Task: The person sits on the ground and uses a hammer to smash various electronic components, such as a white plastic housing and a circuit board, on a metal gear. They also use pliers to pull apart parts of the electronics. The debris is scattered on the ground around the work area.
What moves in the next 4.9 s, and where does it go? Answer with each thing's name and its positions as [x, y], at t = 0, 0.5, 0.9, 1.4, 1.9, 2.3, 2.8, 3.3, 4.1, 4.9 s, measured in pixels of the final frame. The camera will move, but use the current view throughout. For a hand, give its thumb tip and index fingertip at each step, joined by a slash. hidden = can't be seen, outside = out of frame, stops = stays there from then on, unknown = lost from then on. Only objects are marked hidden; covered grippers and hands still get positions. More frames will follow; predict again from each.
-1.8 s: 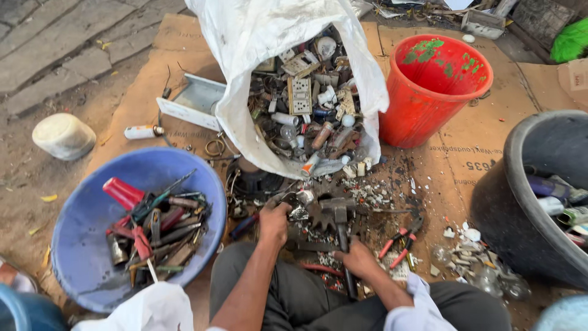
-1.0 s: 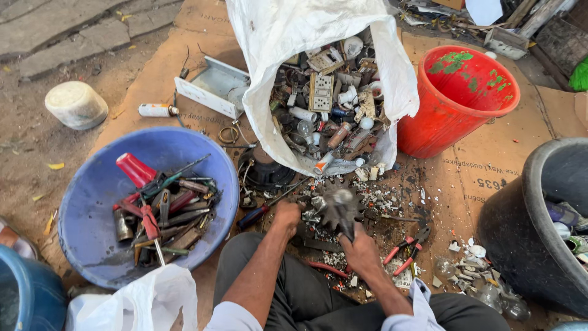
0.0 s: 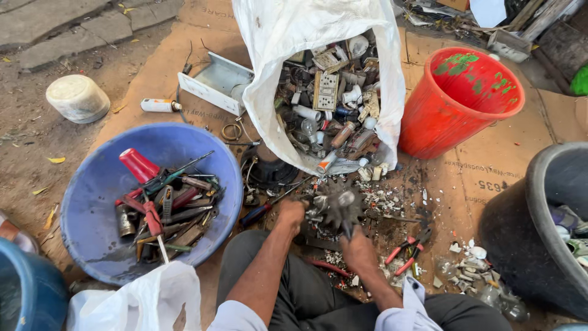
hammer: [346, 215] [347, 216] [364, 212] [396, 218] [384, 214] [361, 213] [364, 217] [365, 219] [361, 214] [359, 213]
left hand: [308, 202]/[305, 201] [308, 202]/[306, 198] [307, 215]/[310, 198] [307, 214]/[307, 199] [307, 211]/[304, 206] [309, 209]/[306, 197] [307, 202]/[301, 197] [306, 200]/[301, 206] [299, 205]/[308, 199] [308, 198]/[308, 202]
right hand: [344, 237]/[352, 234] [348, 236]/[357, 231] [354, 228]/[361, 229] [369, 234]/[374, 234] [361, 234]/[367, 230] [352, 235]/[362, 233] [357, 232]/[366, 230] [353, 234]/[364, 233] [351, 235]/[361, 234] [361, 235]/[370, 233]

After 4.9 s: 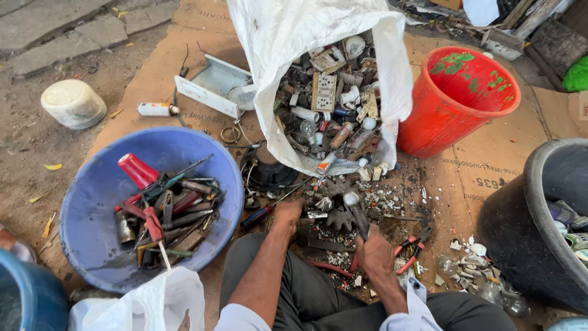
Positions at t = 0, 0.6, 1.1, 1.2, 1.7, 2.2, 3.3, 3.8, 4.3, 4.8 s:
hammer: [356, 213] [355, 222] [357, 224] [359, 222] [372, 227] [364, 224] [351, 216] [372, 220] [379, 233] [387, 248]
small silver metal can: [320, 207] [317, 202] [319, 201] [326, 200] [531, 181] hidden hidden hidden hidden hidden
white spray can with orange label: [327, 164] [327, 164] [327, 164] [327, 164] [327, 164] [331, 163] [322, 212] [318, 195] [332, 206] [346, 246]
orange spray can cap: hidden hidden hidden hidden hidden hidden hidden [335, 183] [353, 198] [364, 250]
left hand: [305, 200]/[305, 204] [298, 199]/[300, 201] [308, 200]/[307, 191] [314, 203]/[313, 193] [307, 188]/[304, 187] [330, 170]/[320, 166] [312, 226]/[302, 213] [307, 211]/[301, 200] [317, 221]/[314, 205] [331, 243]/[335, 234]
right hand: [359, 235]/[367, 233] [349, 238]/[352, 241] [348, 245]/[362, 233] [352, 236]/[374, 219] [403, 218]/[407, 217] [362, 242]/[369, 238] [350, 233]/[357, 238] [360, 234]/[363, 240] [363, 239]/[363, 243] [363, 256]/[369, 248]

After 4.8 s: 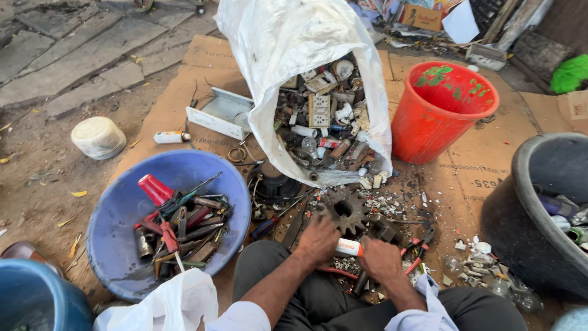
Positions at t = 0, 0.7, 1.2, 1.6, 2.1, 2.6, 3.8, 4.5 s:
hammer: [377, 241] [377, 241] [377, 241] [377, 241] [377, 241] [377, 241] [389, 235] [418, 232]
white spray can with orange label: [345, 247] [339, 219] [332, 209] [330, 207] [330, 205] [330, 210] [327, 215] [327, 214]
orange spray can cap: [362, 250] [396, 227] [395, 251] [415, 234] [398, 253] [401, 266] hidden hidden
left hand: [331, 246]/[334, 237] [335, 230]/[330, 221] [322, 223]/[322, 206] [321, 222]/[318, 208] [321, 222]/[316, 208] [322, 223]/[317, 211] [317, 227]/[311, 218] [313, 223]/[310, 219]
right hand: [362, 257]/[367, 248] [386, 237]/[392, 228] [395, 270]/[391, 254] [416, 249]/[414, 230] [396, 266]/[399, 253] [403, 268]/[410, 265] [382, 240]/[382, 243] [376, 227]/[380, 230]

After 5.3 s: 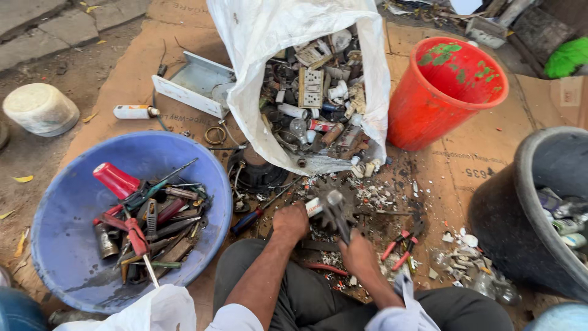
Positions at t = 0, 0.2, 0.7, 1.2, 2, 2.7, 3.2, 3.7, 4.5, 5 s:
hammer: [337, 213] [352, 209] [361, 225] [362, 215] [345, 217] [363, 242] [354, 255] [354, 255] [363, 240] [362, 237]
white spray can with orange label: [313, 208] [316, 207] [316, 210] [317, 208] [321, 213] [309, 203] [376, 217] [571, 222] stops
left hand: [302, 216]/[298, 210] [301, 216]/[297, 209] [303, 220]/[301, 217] [301, 216]/[300, 213] [305, 213]/[303, 212] [318, 228]/[315, 214] [338, 252]/[337, 232] [332, 206]/[333, 201] [340, 144]/[336, 140] [341, 145]/[330, 132]
right hand: [340, 232]/[348, 235] [345, 234]/[352, 236] [350, 243]/[354, 246] [350, 240]/[357, 233] [344, 228]/[361, 224] [346, 242]/[351, 244] [378, 236]/[380, 229] [371, 222]/[369, 219] [349, 225]/[348, 224] [341, 222]/[340, 222]

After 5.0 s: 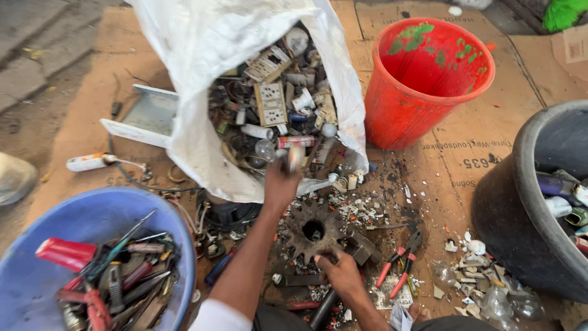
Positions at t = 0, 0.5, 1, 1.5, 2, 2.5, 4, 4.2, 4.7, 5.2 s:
hammer: [345, 271] [352, 274] [360, 268] [340, 259] outside [358, 261] [373, 266] [312, 265] [353, 294] [346, 252]
rusty copper-coloured can: [293, 160] [284, 249] [290, 248] [292, 247] [294, 248] [296, 248] [298, 242] [294, 248] [297, 244] [291, 239]
left hand: [302, 172]/[289, 156] [289, 259]/[272, 246] [282, 267]/[277, 253] [284, 263]/[278, 251] [285, 265]/[279, 254] [287, 262]/[282, 252] [287, 255]/[284, 251] [286, 252]/[284, 249] [286, 254]/[283, 249] [284, 260]/[280, 245]
right hand: [318, 259]/[318, 257] [330, 278]/[352, 268] [350, 267]/[350, 269] [327, 284]/[337, 279] outside [349, 295]/[344, 285] [350, 295]/[346, 278] [322, 281]/[332, 266] [335, 311]/[332, 279] [346, 267]/[346, 283]

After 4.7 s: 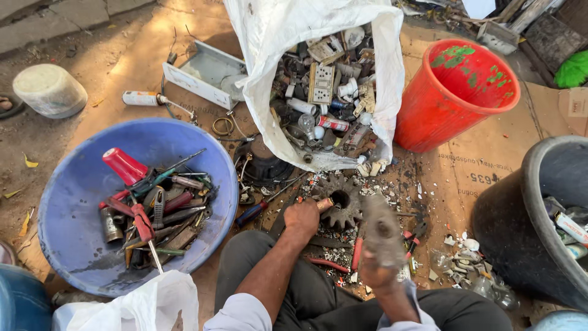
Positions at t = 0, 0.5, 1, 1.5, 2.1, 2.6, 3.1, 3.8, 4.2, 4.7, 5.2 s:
hammer: [383, 234] [372, 213] [361, 227] [365, 234] [360, 231] [359, 226] [356, 225] [346, 260] stops
rusty copper-coloured can: [322, 205] [318, 200] [328, 197] [549, 209] hidden hidden hidden hidden hidden hidden hidden
wooden switchboard with white panel: [356, 138] [356, 138] [356, 138] [356, 138] [356, 138] [356, 138] [365, 136] [353, 195] [376, 212] [352, 231] [346, 234]
small metal can valve: hidden [337, 196] [339, 199] [342, 202] [340, 205] [242, 141] hidden hidden hidden hidden hidden
left hand: [311, 211]/[308, 207] [309, 216]/[305, 204] [331, 221]/[325, 203] [336, 210]/[333, 199] [347, 204]/[347, 197] [248, 152]/[246, 150] [353, 159]/[359, 141] [332, 218]/[343, 203] [332, 228]/[337, 197] [343, 237]/[337, 229] [339, 222]/[343, 218]
right hand: [366, 245]/[363, 225] [368, 226]/[365, 240] [346, 244]/[358, 236] [519, 230]/[503, 222] [370, 216]/[370, 212] [364, 215]/[366, 212] [364, 213]/[364, 212] [383, 206]/[371, 204] [394, 221]/[388, 213] [372, 232]/[366, 224] [361, 236]/[380, 214]

